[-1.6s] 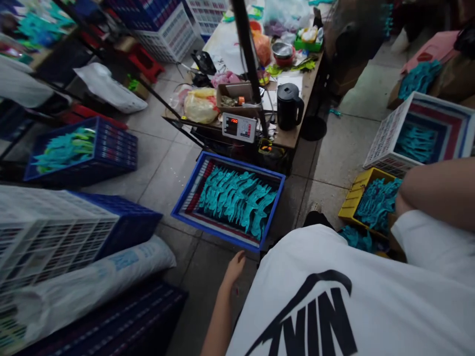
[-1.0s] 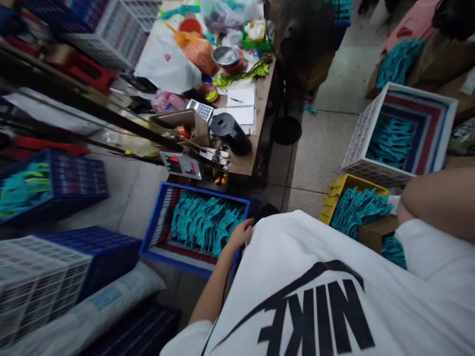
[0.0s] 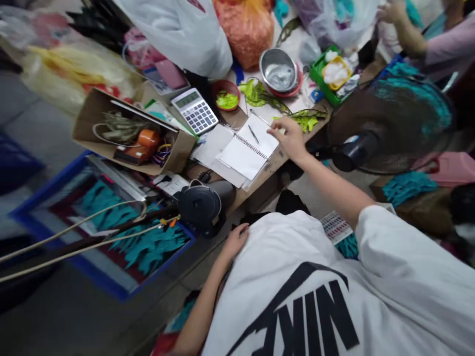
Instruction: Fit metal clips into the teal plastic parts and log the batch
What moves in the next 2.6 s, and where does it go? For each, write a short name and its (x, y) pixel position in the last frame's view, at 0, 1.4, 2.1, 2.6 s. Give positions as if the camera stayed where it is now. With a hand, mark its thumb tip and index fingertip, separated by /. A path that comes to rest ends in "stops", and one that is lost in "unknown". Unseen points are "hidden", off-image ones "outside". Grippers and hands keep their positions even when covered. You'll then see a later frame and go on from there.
black and silver pen: (253, 133) (280, 148) (280, 148) (270, 152)
left hand: (247, 234)/(251, 227) (246, 170)/(228, 163) (248, 164)/(247, 164) (254, 164)/(244, 162)

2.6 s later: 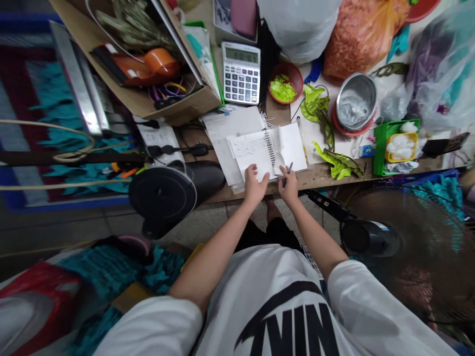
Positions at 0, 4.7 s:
black and silver pen: (288, 172) outside
right hand: (282, 178)/(278, 173) (233, 93)/(231, 78)

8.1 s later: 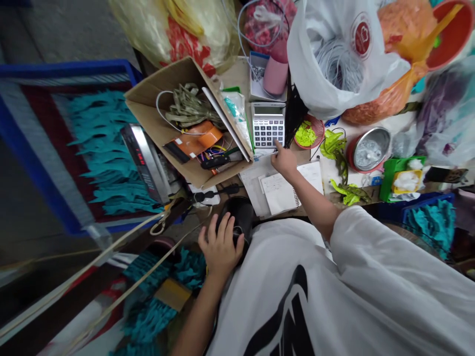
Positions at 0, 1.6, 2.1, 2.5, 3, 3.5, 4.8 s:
left hand: (241, 232)/(234, 216) (258, 260)/(274, 248) (284, 199)/(286, 191) stops
right hand: (274, 155)/(277, 138) (285, 186)/(285, 188) stops

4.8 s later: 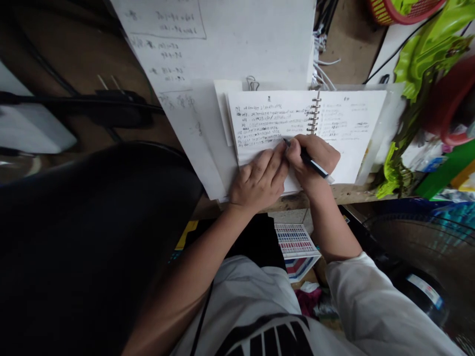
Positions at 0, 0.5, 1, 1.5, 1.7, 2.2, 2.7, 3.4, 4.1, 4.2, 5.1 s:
black and silver pen: (308, 160) (310, 160) (310, 161) (314, 166) (312, 164) (311, 162) (312, 162) (312, 164) (342, 152) (334, 158) outside
left hand: (279, 178)/(290, 156) (279, 177)/(291, 155) (278, 177)/(291, 154) (279, 178)/(292, 153) (279, 177)/(293, 152) (278, 179)/(293, 153) (279, 178)/(293, 153) (279, 178)/(294, 154) (281, 180)/(287, 165) (273, 181)/(280, 166) (262, 183)/(265, 169)
right hand: (292, 138)/(285, 146) (296, 139)/(287, 146) (296, 140)/(288, 147) (301, 142)/(293, 149) (297, 142)/(290, 148) (297, 139)/(289, 144) (298, 139)/(290, 145) (299, 141)/(292, 146) (340, 134)/(340, 116) (336, 130)/(332, 117) outside

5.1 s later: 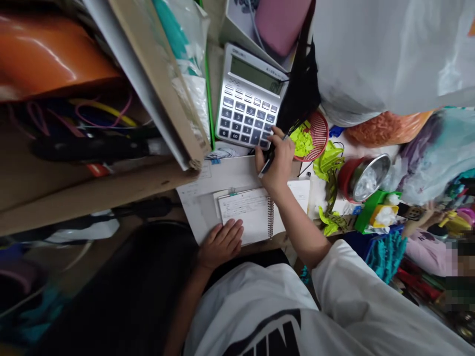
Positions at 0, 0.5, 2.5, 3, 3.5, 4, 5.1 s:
black and silver pen: (269, 161) (268, 142) hidden (274, 130) (299, 196) (318, 249) (282, 243)
silver desktop calculator: (250, 100) (250, 100) hidden (241, 95) (275, 166) (302, 223) (302, 218)
right hand: (260, 146)/(262, 138) (254, 129)/(257, 118) unknown

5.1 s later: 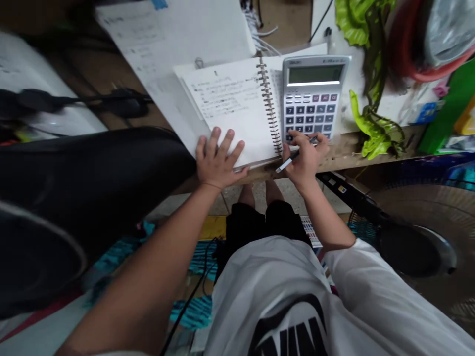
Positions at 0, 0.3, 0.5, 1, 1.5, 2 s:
black and silver pen: (291, 159) (287, 160) (289, 157) (308, 154) (290, 156) (308, 165)
right hand: (283, 144)/(285, 144) (282, 147)/(283, 145) (282, 146)/(281, 143) (304, 147)/(304, 144) (286, 143)/(286, 139) (303, 154)/(303, 153)

